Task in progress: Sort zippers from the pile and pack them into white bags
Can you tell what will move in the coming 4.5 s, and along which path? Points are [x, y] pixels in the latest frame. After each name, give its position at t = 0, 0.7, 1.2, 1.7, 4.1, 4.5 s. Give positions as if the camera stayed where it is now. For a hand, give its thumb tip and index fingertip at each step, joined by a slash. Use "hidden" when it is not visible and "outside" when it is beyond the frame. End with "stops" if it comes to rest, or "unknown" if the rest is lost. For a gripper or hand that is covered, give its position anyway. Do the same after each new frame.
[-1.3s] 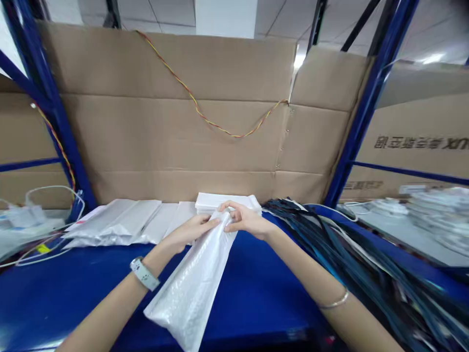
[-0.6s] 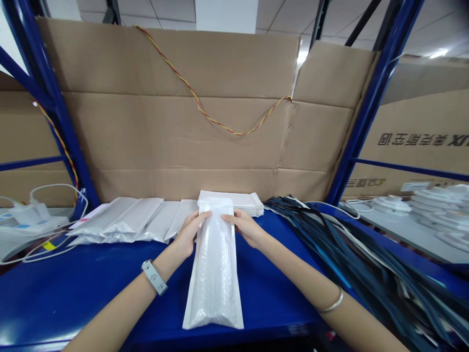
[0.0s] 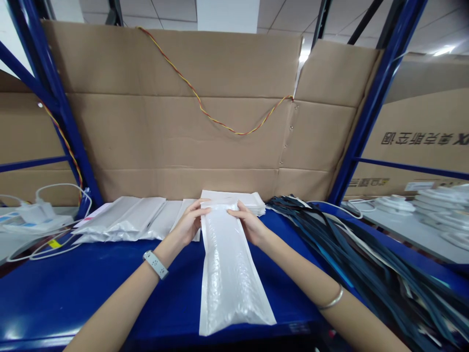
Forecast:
white bubble mailer bag: [229, 266] [227, 268] [229, 272] [236, 270] [166, 219] [165, 220]
left hand: [212, 212]/[212, 204] [213, 214]/[215, 214] [216, 217]/[215, 216] [215, 210]/[215, 219] [178, 213]/[176, 208] [178, 211]/[176, 203]
right hand: [229, 213]/[227, 203] [234, 208]/[228, 215] [226, 220]/[224, 212] [221, 216]/[213, 227] [227, 220]/[225, 214] [225, 224]/[223, 217]

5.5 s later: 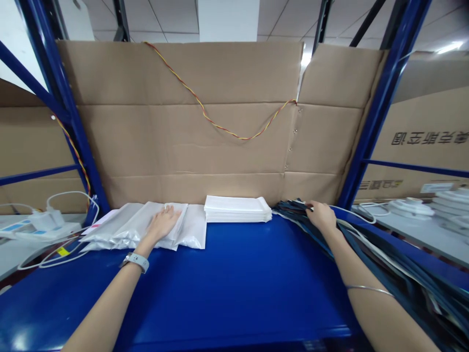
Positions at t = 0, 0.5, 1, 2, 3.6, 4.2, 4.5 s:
dark teal zipper: hidden [321, 214] [301, 206] [293, 244] [208, 231] [211, 236] [213, 239]
right hand: [309, 210]/[305, 207] [310, 208]/[308, 210] [276, 197]/[275, 197] [242, 225]/[236, 227] [247, 231]/[246, 236] [237, 240]/[235, 230] [241, 248]/[237, 240]

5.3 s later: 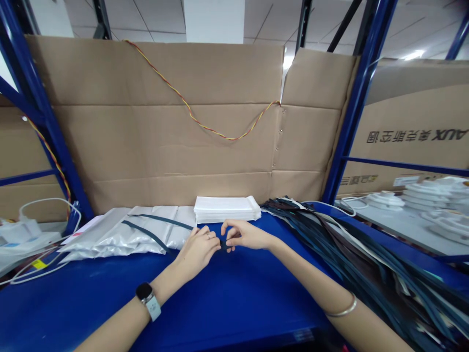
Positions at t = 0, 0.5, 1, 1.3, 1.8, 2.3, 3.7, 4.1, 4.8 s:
dark teal zipper: [198, 241] [209, 225] [219, 267] stops
left hand: [220, 246]/[221, 251] [138, 231]/[133, 234] [144, 255]/[135, 263] [186, 231]/[180, 237] [194, 227]/[192, 236] [196, 230]/[194, 239] [196, 234]/[194, 243] stops
right hand: [226, 246]/[223, 237] [285, 219]/[278, 213] [291, 220]/[287, 216] [285, 204]/[284, 203] [286, 202]/[284, 203] [278, 207]/[280, 204] [286, 196]/[285, 199] [288, 206]/[289, 203] [288, 202]/[292, 201]

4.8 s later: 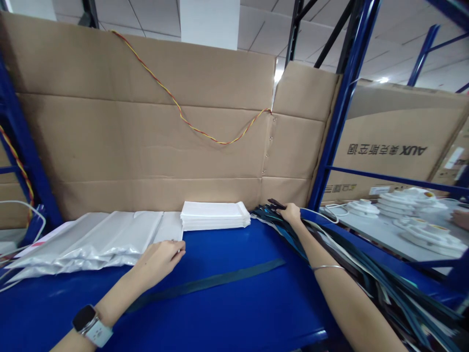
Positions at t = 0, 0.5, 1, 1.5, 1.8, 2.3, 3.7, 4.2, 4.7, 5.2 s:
bunch of dark and green zippers: hidden hidden [323, 239] [309, 235] [308, 233] [310, 237] [311, 237] [320, 158] [283, 190] [219, 245]
left hand: [182, 249]/[178, 258] [183, 250]/[179, 260] [184, 251]/[179, 260] [183, 251]/[180, 260] [184, 252]/[180, 260] [185, 251]/[180, 261] [181, 252]/[178, 261] [177, 246]/[174, 255] [154, 228]/[154, 232] [151, 234]/[153, 236]
right hand: [278, 210]/[281, 209] [266, 220]/[270, 214] [274, 205]/[272, 208] [259, 211]/[263, 209] [257, 212]/[262, 210] [261, 208]/[264, 204] [279, 176]/[287, 176] [336, 59]/[343, 71] unknown

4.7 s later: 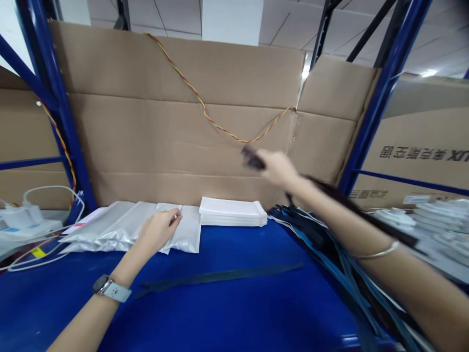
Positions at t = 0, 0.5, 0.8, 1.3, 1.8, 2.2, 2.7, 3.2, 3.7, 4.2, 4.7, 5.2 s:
bunch of dark and green zippers: [318, 184] [249, 236] [249, 239] [249, 239] [261, 243] stops
dark brown zipper: hidden hidden hidden [245, 235] [202, 218] [248, 239] [253, 243] [254, 244] [229, 225] [224, 237] [209, 235] [207, 239]
left hand: [180, 217]/[179, 221] [176, 222]/[177, 225] [181, 226]/[182, 229] [184, 221]/[186, 217] [144, 197]/[135, 190] [215, 234]/[216, 218] [216, 232]/[212, 244] [218, 238]/[215, 252] [162, 197]/[157, 215] [167, 204]/[159, 204] [229, 251]/[226, 262] [225, 253]/[224, 261]

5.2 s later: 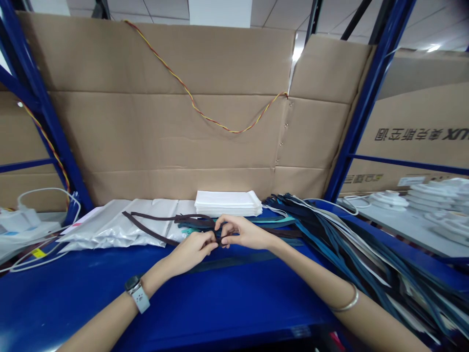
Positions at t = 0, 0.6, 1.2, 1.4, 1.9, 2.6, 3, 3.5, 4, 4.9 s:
dark brown zipper: [198, 232] [207, 220] [225, 251] [219, 265] stops
dark brown zipper: hidden hidden hidden hidden [236, 228] [254, 237] [260, 237] [208, 214] [200, 231] [219, 223]
left hand: [216, 244]/[215, 251] [178, 233]/[176, 236] [137, 272]/[132, 279] [148, 263]/[140, 269] [178, 217]/[181, 216] [211, 222]/[212, 228] [205, 218]/[210, 220] [130, 198]/[130, 198] [219, 238]/[217, 242] [141, 234]/[131, 242]
right hand: [223, 245]/[218, 232] [249, 215]/[244, 203] unknown

